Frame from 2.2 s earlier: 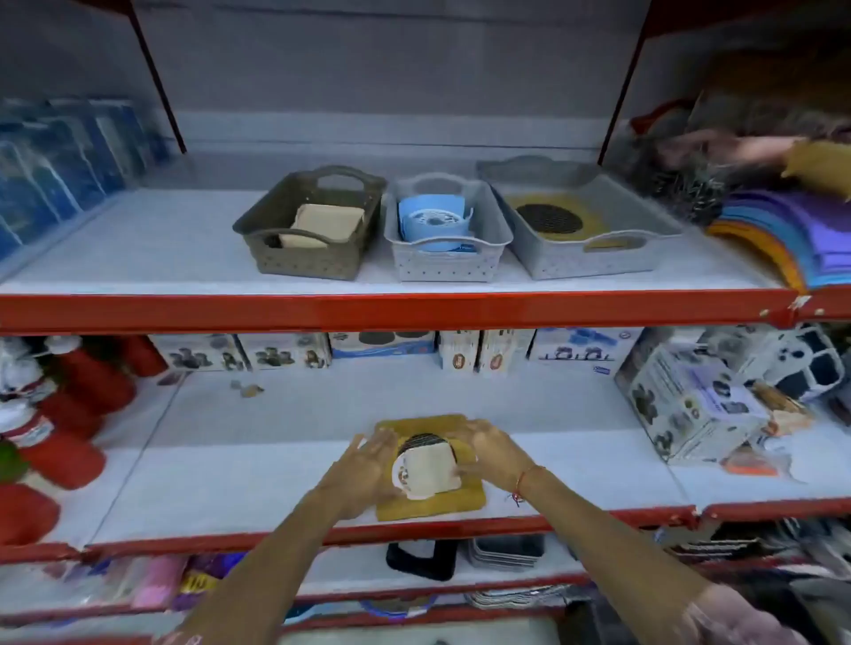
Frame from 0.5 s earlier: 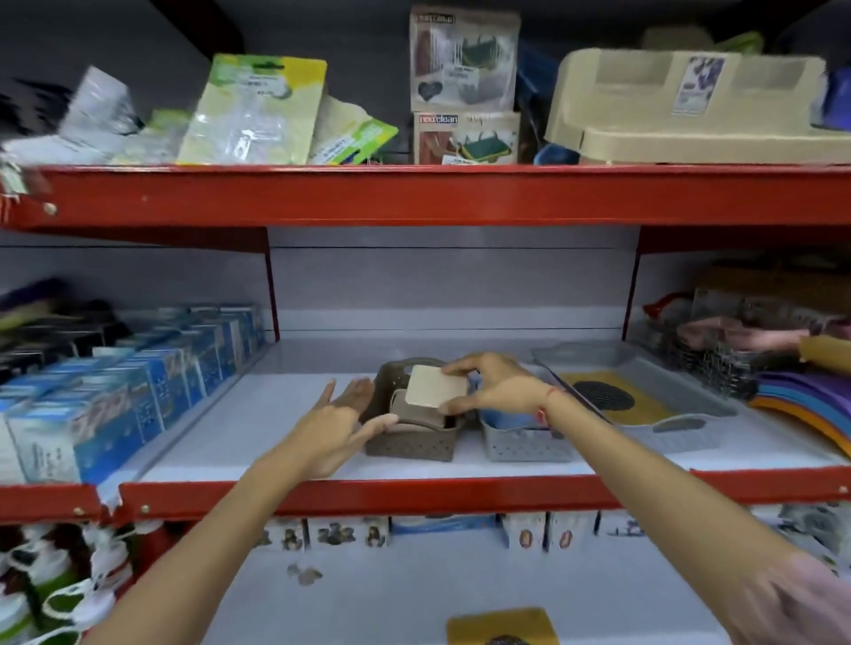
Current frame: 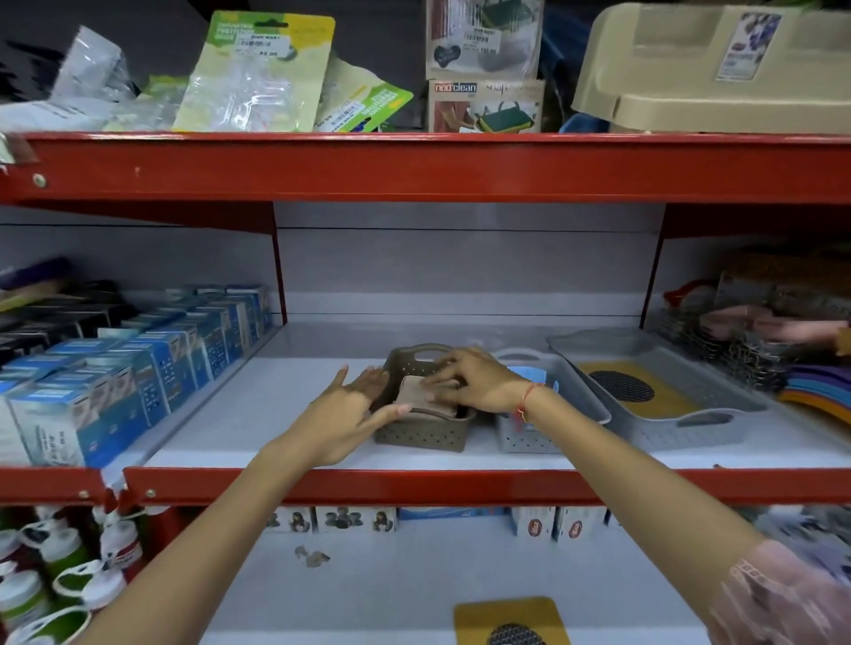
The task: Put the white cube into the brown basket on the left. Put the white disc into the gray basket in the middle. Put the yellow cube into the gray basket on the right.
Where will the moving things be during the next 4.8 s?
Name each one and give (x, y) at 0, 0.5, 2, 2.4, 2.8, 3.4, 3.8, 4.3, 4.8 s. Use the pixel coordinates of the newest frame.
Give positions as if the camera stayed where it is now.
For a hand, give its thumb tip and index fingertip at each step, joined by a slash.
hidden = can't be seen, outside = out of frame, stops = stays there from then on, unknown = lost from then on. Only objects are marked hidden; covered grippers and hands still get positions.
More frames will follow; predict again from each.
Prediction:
white patterned disc: outside outside (571, 541) (558, 377) (520, 381) (522, 385) stops
yellow square with black mesh circle: (512, 628) (512, 628) (512, 628) (512, 628) (512, 628) (512, 628) (512, 628) outside (542, 623)
left hand: (410, 405)/(392, 367) (460, 550)/(459, 542) (513, 551)/(519, 529) (542, 408)/(506, 365) (534, 411)/(504, 385) (527, 381)/(537, 368) (521, 589)/(516, 582) outside outside/(498, 633)
right hand: (428, 395)/(423, 384) (507, 549)/(504, 551) (568, 597)/(572, 504) (550, 401)/(560, 357) (520, 391)/(523, 384) (559, 357)/(549, 362) (561, 571)/(563, 586) outside/(565, 639) outside/(593, 608)

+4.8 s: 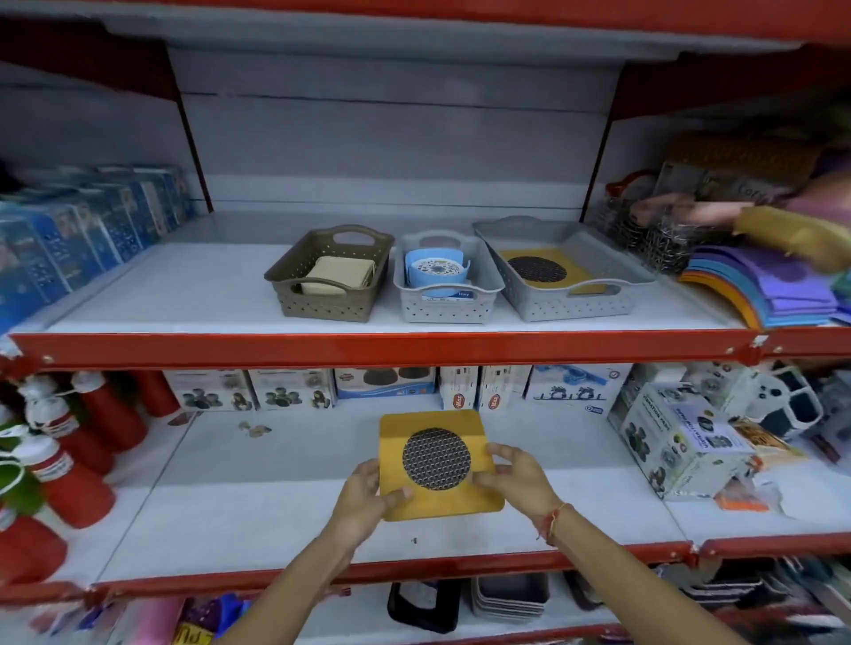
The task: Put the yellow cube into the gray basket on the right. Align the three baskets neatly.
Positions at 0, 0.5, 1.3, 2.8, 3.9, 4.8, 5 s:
yellow square with black mesh circle: (437, 461) (490, 445) (593, 242) (548, 255) (535, 260) stops
left hand: (411, 496)/(401, 470) (451, 533)/(447, 447) (592, 247)/(549, 273) (518, 230)/(523, 243) (438, 169)/(411, 210) (331, 183)/(317, 234) (345, 205)/(343, 214)
right hand: (467, 481)/(486, 451) (548, 491)/(549, 426) (634, 257)/(615, 242) (575, 241)/(564, 235) (482, 203)/(465, 202) unknown

